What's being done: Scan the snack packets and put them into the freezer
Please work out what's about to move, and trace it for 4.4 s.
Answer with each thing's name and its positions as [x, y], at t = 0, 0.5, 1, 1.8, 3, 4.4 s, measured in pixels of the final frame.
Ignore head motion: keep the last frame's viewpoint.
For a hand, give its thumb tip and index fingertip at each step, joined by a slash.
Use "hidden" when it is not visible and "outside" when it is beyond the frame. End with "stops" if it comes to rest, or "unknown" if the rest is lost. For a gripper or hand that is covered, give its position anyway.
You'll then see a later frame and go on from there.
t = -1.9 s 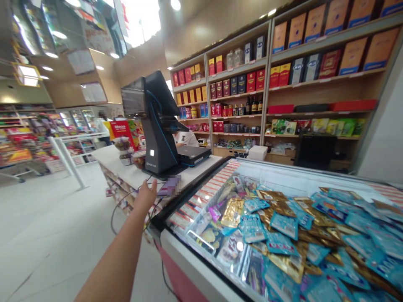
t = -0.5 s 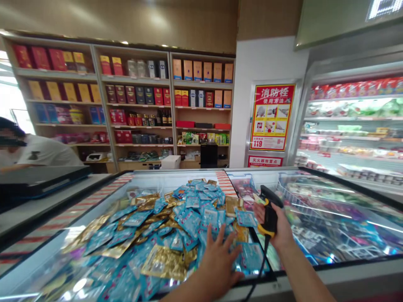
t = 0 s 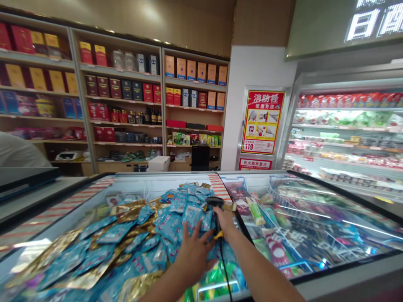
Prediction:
black and yellow barcode scanner: [235, 215] [204, 209] [231, 204] [225, 214] [226, 210] [194, 218]
pile of blue and gold snack packets: [148, 239] [119, 242] [150, 216] stops
gold foil snack packet: hidden [222, 204] [222, 204] [210, 216] [206, 229] [223, 198]
left hand: [217, 262]/[220, 241] [182, 257]/[189, 236] [213, 205]/[216, 198] [211, 208]/[213, 202] [210, 237]/[207, 217] [195, 209]/[201, 220]

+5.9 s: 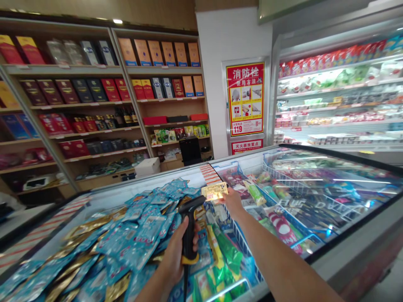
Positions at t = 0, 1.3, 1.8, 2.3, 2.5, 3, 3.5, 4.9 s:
black and yellow barcode scanner: [190, 226] [179, 222] [178, 224] [179, 227] [180, 227] [180, 223] [181, 226] [180, 226]
gold foil snack packet: [215, 191] hidden hidden [228, 186] [222, 193] [235, 185] [242, 184] [245, 185]
left hand: [189, 218]/[198, 229] [177, 214]/[188, 221] [178, 216]/[187, 217] [176, 216]/[186, 218] [177, 216]/[186, 220] [178, 217]/[185, 218] [181, 217]/[187, 220] [183, 216]/[189, 226]

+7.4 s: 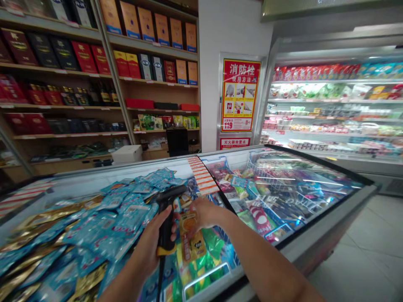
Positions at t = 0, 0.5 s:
orange-gold snack packet: [190, 229] [207, 180]
right hand: [192, 242]/[189, 214] [212, 183]/[212, 181]

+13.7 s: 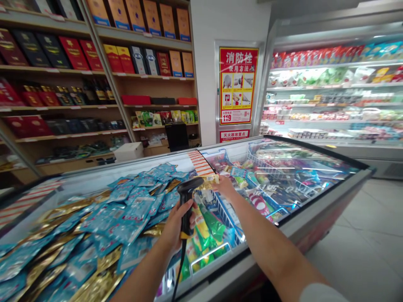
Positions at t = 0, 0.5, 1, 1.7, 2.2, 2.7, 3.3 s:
black and yellow barcode scanner: [186, 205] [183, 205] [165, 199] [170, 203] [185, 204] [187, 194] [192, 192]
gold foil snack packet: [210, 182] [207, 181] [228, 169] stops
gold foil snack packet: hidden hidden [188, 192] [200, 183] [205, 182] [205, 179] [208, 174]
left hand: [194, 200]/[195, 208] [188, 197]/[192, 205] [168, 194]/[173, 194] [175, 196]/[178, 198] [198, 200]/[194, 205] [197, 194]/[195, 198] [198, 186]/[197, 188]
right hand: [211, 186]/[210, 180] [213, 181]/[212, 180] [226, 172]/[227, 165] [206, 184]/[206, 182] [212, 181]/[210, 179] [210, 180]/[208, 181] [214, 178]/[210, 178]

